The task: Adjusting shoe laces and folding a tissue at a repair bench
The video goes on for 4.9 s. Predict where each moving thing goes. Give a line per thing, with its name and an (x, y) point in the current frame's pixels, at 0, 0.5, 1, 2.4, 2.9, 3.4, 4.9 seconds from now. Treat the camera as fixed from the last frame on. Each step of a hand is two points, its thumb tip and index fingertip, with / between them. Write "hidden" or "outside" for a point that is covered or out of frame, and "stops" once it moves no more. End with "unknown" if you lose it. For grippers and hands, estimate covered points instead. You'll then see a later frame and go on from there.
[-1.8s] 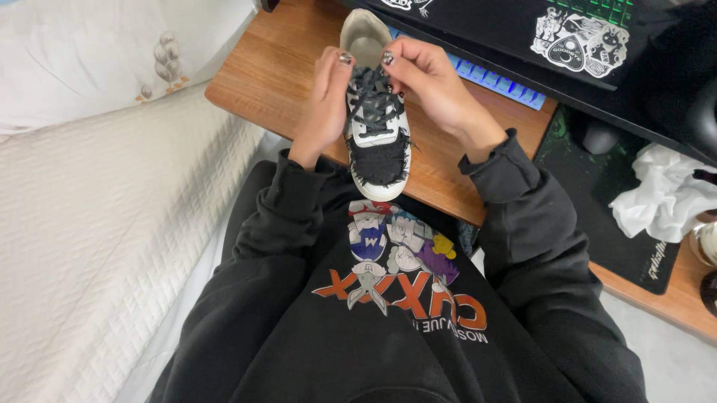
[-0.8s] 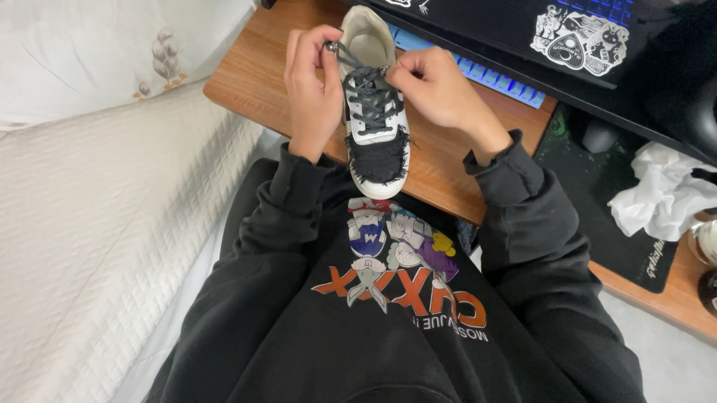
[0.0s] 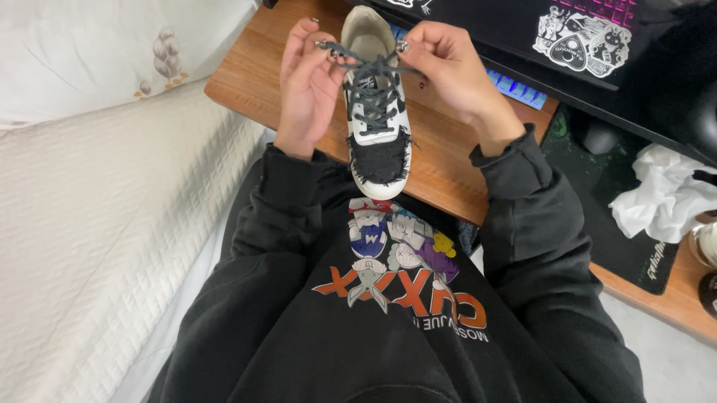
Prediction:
left hand: (326, 46)/(318, 26) (337, 51)/(331, 34) (337, 50)/(333, 36) (332, 38)/(311, 41) (338, 47)/(317, 49) (345, 46)/(326, 51) (330, 81)/(316, 79)
right hand: (398, 48)/(401, 60) (402, 42)/(421, 61) (407, 32)/(424, 57) (403, 39)/(422, 63) (383, 70)/(390, 96) (396, 65)/(409, 82) (417, 66)/(419, 78)

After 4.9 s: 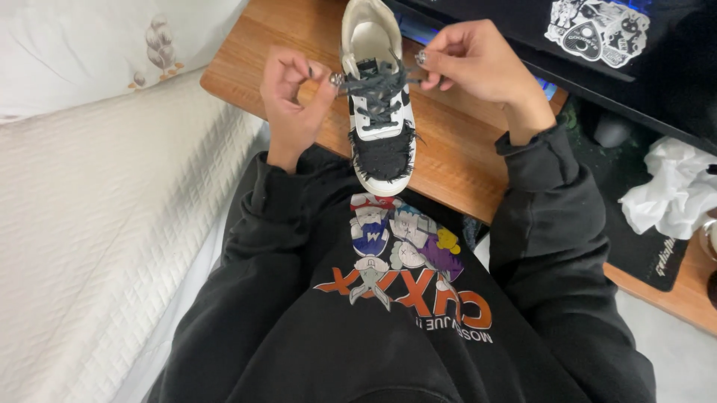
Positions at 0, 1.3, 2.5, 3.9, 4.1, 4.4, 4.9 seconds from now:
black and white sneaker: (379, 98) (386, 95) (380, 100) (447, 107) (437, 127) (429, 126) (519, 315)
left hand: (329, 74)/(314, 73) (359, 82)/(360, 45) (322, 60)/(317, 26) (394, 123)/(415, 70) (386, 137)/(400, 72) (384, 137)/(392, 76) (446, 314)/(464, 277)
right hand: (420, 57)/(422, 70) (392, 99)/(393, 74) (378, 191)/(423, 124) (527, 209)/(524, 211) (527, 212)/(529, 213) (504, 255)/(510, 252) outside

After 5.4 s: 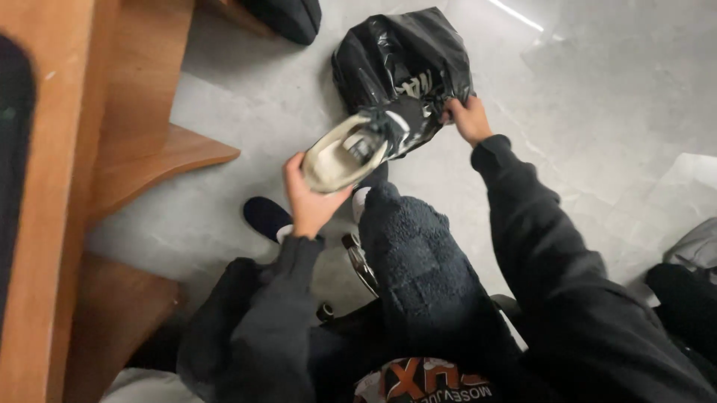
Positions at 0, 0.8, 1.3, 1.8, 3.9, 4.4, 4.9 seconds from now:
black and white sneaker: (364, 142) (424, 112) (421, 112) (423, 113) hidden hidden hidden
black plastic bag: (401, 73) (413, 62) (409, 65) (414, 84) (301, 150) (301, 150) hidden
left hand: (351, 184)/(307, 152) (409, 132)/(389, 126) (368, 132)/(362, 137) (400, 148)/(393, 142) outside outside outside
right hand: (447, 101)/(443, 108) (468, 97)/(463, 103) (458, 91)/(453, 94) (466, 106)/(464, 113) unknown

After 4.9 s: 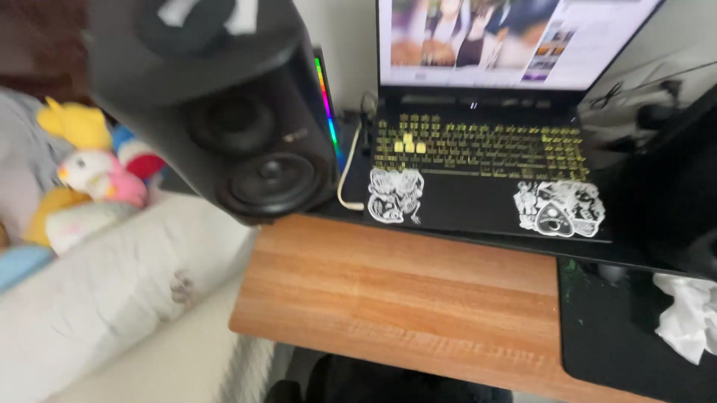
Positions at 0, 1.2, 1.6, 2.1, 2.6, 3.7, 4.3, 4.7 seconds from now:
white tissue: (688, 316) (688, 316) (688, 316) (688, 316) (688, 316) (470, 306) (443, 330) (443, 332)
left hand: (297, 365)/(277, 357) (303, 397)/(275, 386) (301, 352)/(292, 348) (387, 299)/(380, 302) (385, 294)/(374, 307) (414, 306)/(425, 307) (383, 375)/(405, 363) (384, 362)/(413, 366)
right hand: (530, 392)/(550, 362) outside/(515, 398) (503, 312)/(500, 307) (501, 300)/(497, 296) (644, 307)/(671, 304) (543, 312)/(534, 306) (488, 379)/(485, 360) (475, 396)/(466, 384)

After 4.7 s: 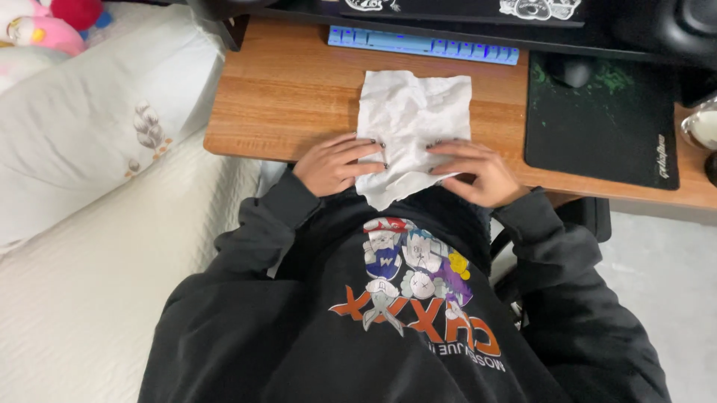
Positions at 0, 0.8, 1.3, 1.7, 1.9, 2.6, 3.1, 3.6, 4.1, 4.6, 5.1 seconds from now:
white tissue: (412, 132) (426, 121) (433, 122) (432, 125) (429, 127) (423, 123) (433, 113) (443, 101) (435, 112) (449, 119) (447, 113)
left hand: (356, 168)/(384, 164) (379, 122)/(367, 111) (399, 157)/(409, 119) (388, 155)/(404, 125) (393, 133)/(402, 104) (398, 88)/(395, 91) (388, 86)/(392, 89) (377, 72)/(385, 69) (387, 105)/(382, 79) (411, 139)/(406, 129) (399, 79)/(396, 68)
right hand: (439, 178)/(431, 171) (471, 110)/(483, 92) (415, 161)/(416, 118) (471, 125)/(469, 108) (461, 119)/(465, 108) (453, 90)/(451, 88) (484, 84)/(487, 84) (508, 82)/(506, 85) (491, 127)/(493, 126) (512, 103)/(510, 100) (514, 94)/(515, 95)

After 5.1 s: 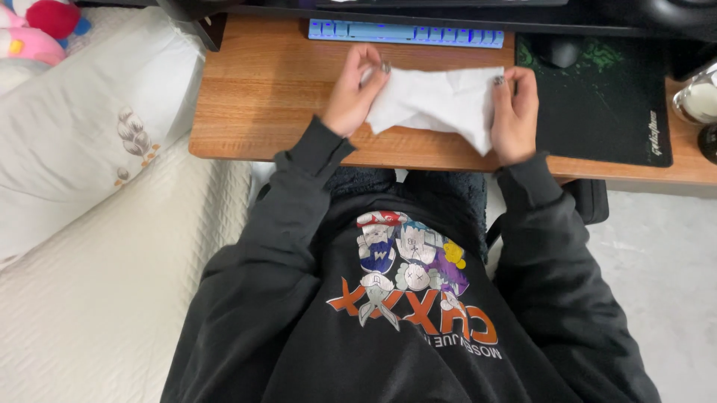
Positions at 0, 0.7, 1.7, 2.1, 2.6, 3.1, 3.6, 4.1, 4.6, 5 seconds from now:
white tissue: (435, 103) (438, 99) (432, 92) (434, 95) (428, 113) (424, 128) (411, 143) (414, 144) (418, 130) (415, 125)
left hand: (384, 71)/(380, 60) (389, 74)/(380, 55) (376, 99)/(364, 104) (379, 111)/(374, 109) (368, 142)/(365, 135) (373, 143)/(367, 117) (353, 122)/(350, 116) (363, 144)/(361, 135) (357, 126)/(364, 121) (359, 121)/(359, 119)
right hand: (502, 80)/(503, 80) (499, 85)/(501, 81) (482, 117)/(498, 98) (488, 130)/(499, 110) (487, 127)/(503, 101) (482, 133)/(492, 104) (463, 152)/(457, 123) (452, 134)/(446, 121) (466, 99)/(463, 98) (454, 93)/(453, 93)

